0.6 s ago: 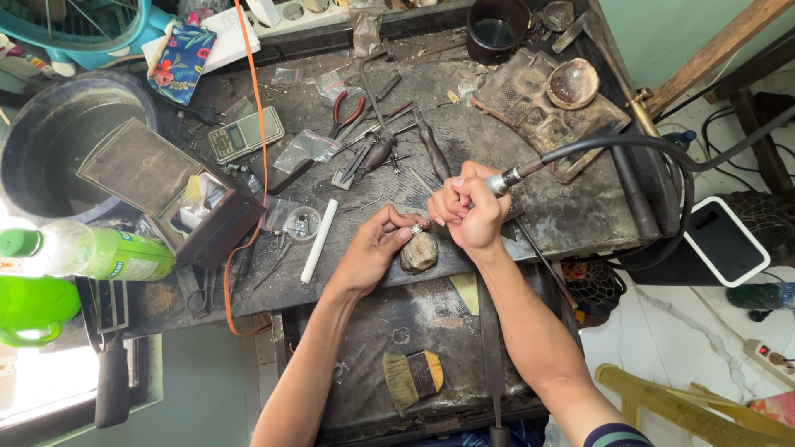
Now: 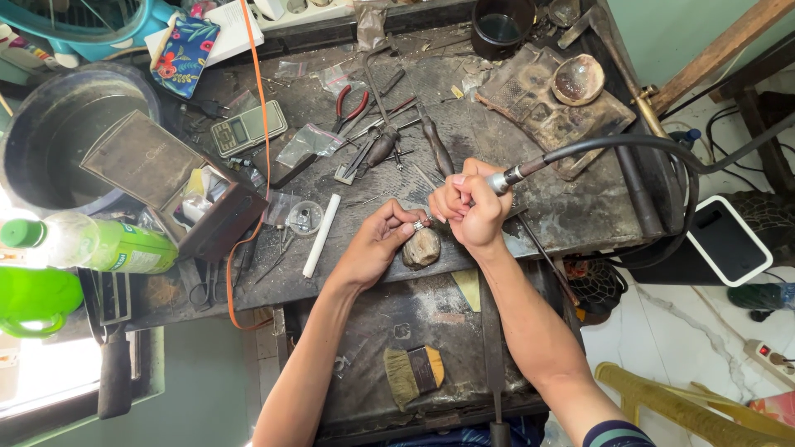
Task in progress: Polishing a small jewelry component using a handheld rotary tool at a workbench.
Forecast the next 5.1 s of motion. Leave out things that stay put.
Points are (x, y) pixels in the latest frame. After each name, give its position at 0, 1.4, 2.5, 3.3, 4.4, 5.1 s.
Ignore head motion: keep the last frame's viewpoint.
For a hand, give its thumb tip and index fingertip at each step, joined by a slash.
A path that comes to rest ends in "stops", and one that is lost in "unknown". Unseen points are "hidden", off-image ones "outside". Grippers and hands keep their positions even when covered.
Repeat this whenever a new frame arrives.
right hand: (453, 179)/(471, 199) (446, 180)/(465, 197) (443, 176)/(461, 195) (444, 179)/(462, 198) (471, 178)/(486, 197) (452, 187)/(470, 206)

